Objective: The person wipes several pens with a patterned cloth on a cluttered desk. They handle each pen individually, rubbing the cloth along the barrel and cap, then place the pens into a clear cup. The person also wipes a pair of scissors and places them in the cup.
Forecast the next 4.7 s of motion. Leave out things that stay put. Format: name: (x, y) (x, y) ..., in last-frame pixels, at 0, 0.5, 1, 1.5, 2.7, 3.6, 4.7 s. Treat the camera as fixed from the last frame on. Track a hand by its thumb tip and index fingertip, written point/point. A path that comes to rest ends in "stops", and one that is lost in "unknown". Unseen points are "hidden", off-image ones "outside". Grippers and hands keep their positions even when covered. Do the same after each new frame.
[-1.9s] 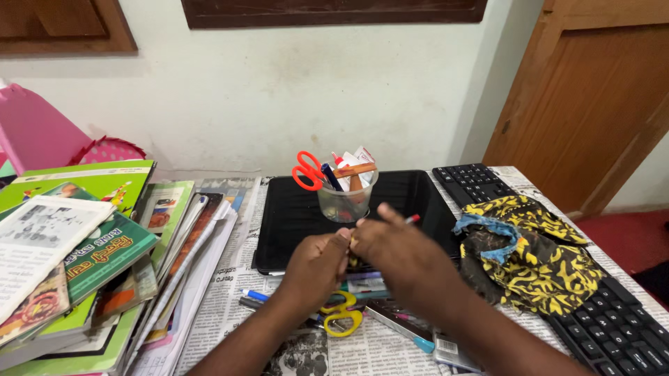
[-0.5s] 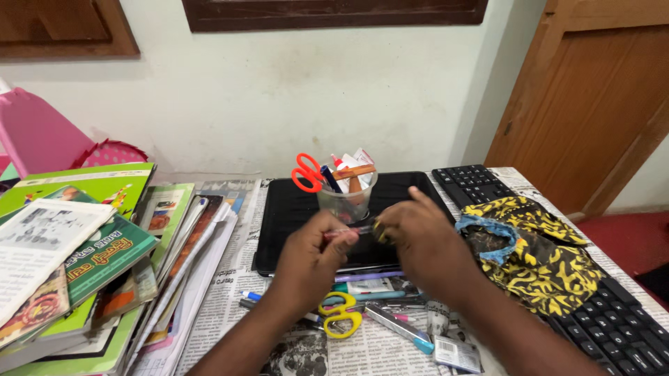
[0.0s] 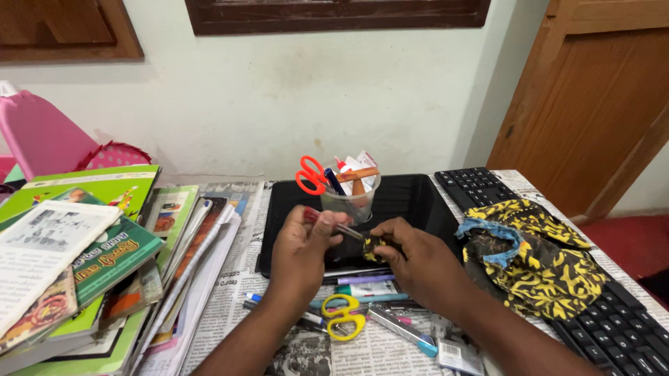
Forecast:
clear pen with red cap: (343, 229) (359, 240) (373, 243) (370, 242) (366, 242) stops
small black and yellow patterned cloth: (376, 249) (363, 242) (396, 216) (376, 240) (375, 230) (368, 238) (365, 251)
left hand: (328, 213)/(335, 218) (360, 248)/(370, 241) (378, 258)/(378, 228) (377, 261)/(375, 229) (371, 257)/(369, 234) (365, 247)/(375, 246) (360, 250)/(369, 231)
right hand: (377, 251)/(379, 236) (386, 251)/(365, 240) (399, 229)/(397, 208) (389, 240)/(387, 233) (393, 239)/(379, 232) (384, 244)/(373, 237) (375, 261)/(374, 248)

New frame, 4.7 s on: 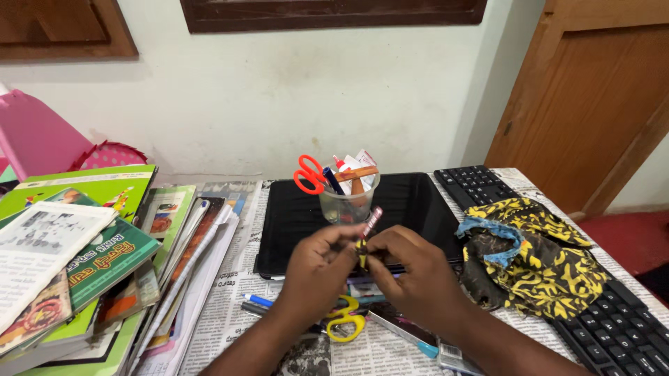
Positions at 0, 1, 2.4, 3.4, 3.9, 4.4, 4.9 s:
small black and yellow patterned cloth: (363, 252) (367, 248) (388, 222) (376, 240) (360, 240) (383, 243) (377, 240)
left hand: (358, 251)/(367, 231) (363, 247)/(363, 232) (356, 247)/(377, 246) (367, 244)/(374, 233) (352, 239)/(344, 225) (363, 247)/(364, 234) (340, 232)/(337, 220)
right hand: (373, 262)/(372, 248) (372, 267)/(363, 240) (394, 238)/(394, 222) (385, 243)/(377, 228) (376, 265)/(356, 237) (368, 252)/(369, 224) (371, 245)/(366, 226)

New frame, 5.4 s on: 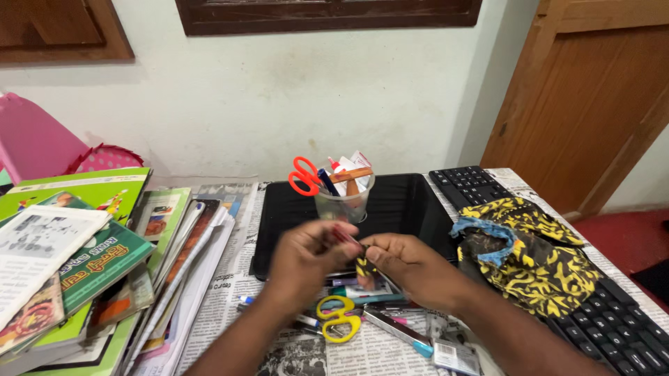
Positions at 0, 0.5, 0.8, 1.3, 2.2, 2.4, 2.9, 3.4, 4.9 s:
clear pen with red cap: (368, 261) (374, 277) (356, 252) (369, 271) (372, 275) (347, 255) (338, 243) (330, 225) (358, 243)
small black and yellow patterned cloth: (365, 267) (370, 276) (366, 270) (360, 274) (362, 275) (361, 282) (359, 275) (363, 274) (369, 230)
left hand: (357, 247)/(357, 230) (360, 246)/(366, 225) (337, 232)/(337, 226) (354, 246)/(343, 251) (363, 246)/(348, 254) (331, 222)/(323, 234) (318, 210)/(321, 216) (345, 232)/(354, 226) (362, 263)/(377, 232)
right hand: (367, 250)/(350, 262) (366, 251)/(353, 272) (365, 256)/(349, 267) (363, 260)/(345, 265) (361, 263)/(350, 269) (363, 274)/(350, 280) (359, 269)/(347, 275) (363, 270)/(356, 275) (376, 243)/(373, 234)

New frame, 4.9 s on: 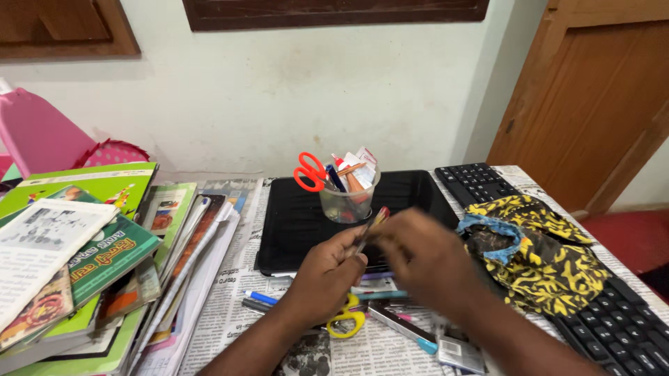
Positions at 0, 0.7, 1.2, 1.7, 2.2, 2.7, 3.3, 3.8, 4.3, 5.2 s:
clear pen with red cap: (361, 241) (357, 241) (359, 245) (361, 251) (364, 244) (366, 251) (360, 244) (364, 245) (349, 237) (342, 236)
small black and yellow patterned cloth: (372, 228) (365, 233) (372, 226) (382, 226) (378, 223) (392, 225) (382, 240) (389, 241) (357, 293) (357, 290)
left hand: (365, 261)/(381, 230) (360, 250)/(379, 244) (353, 256)/(376, 242) (356, 260)/(377, 244) (355, 262)/(377, 248) (360, 266)/(380, 240) (367, 262)/(374, 225) (365, 264)/(371, 221) (322, 223)/(355, 207) (341, 229)/(365, 230)
right hand: (379, 241)/(376, 232) (370, 256)/(369, 245) (373, 250)/(377, 239) (381, 242)/(385, 230) (383, 242)/(379, 228) (385, 237)/(386, 222) (379, 239)/(376, 223) (380, 240)/(383, 229) (346, 299)/(344, 280) (344, 299)/(345, 279)

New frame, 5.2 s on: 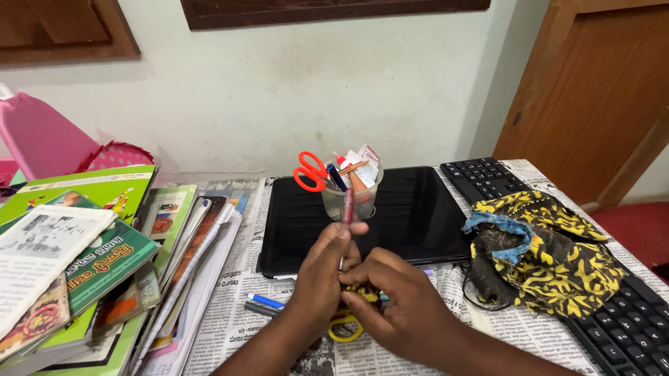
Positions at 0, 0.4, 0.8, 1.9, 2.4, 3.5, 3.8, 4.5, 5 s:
clear pen with red cap: (345, 235) (359, 237) (332, 224) (334, 227) (311, 215) (357, 229) (371, 228) (373, 240) (373, 236)
small black and yellow patterned cloth: (361, 290) (389, 245) (360, 245) (370, 264) (365, 246) (358, 277) (385, 229) (405, 206) (379, 224)
left hand: (343, 228)/(368, 228) (363, 232)/(376, 227) (336, 217)/(339, 216) (336, 216)/(342, 224) (313, 207)/(318, 213) (348, 232)/(372, 230) (368, 245)/(382, 222) (369, 253)/(384, 239) (372, 256)/(389, 258)
right hand: (348, 300)/(348, 280) (377, 246)/(381, 235) (379, 258)/(360, 236) (366, 277)/(358, 256) (367, 269)/(364, 232) (363, 283)/(356, 263) (382, 239)/(386, 225) (406, 216)/(408, 202) (388, 238)/(390, 222)

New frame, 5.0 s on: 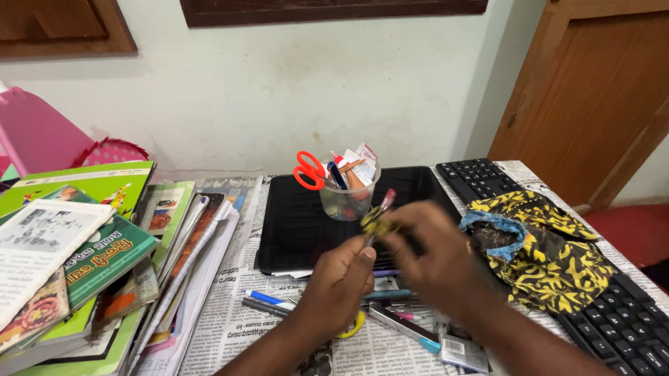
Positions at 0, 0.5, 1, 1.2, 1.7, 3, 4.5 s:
clear pen with red cap: (371, 235) (366, 233) (377, 244) (371, 236) (369, 231) (385, 241) (368, 226)
small black and yellow patterned cloth: (377, 222) (361, 232) (404, 195) (370, 227) (389, 214) (406, 225) (369, 259)
left hand: (370, 254)/(386, 257) (363, 255)/(373, 260) (371, 262)/(387, 241) (369, 253)/(377, 251) (369, 259)/(372, 206) (381, 269)/(397, 243) (348, 230)/(375, 224)
right hand: (386, 236)/(388, 221) (378, 246)/(378, 233) (410, 207)/(412, 197) (381, 241)/(381, 229) (393, 221)/(397, 202) (395, 224)/(392, 228) (385, 266)/(366, 247)

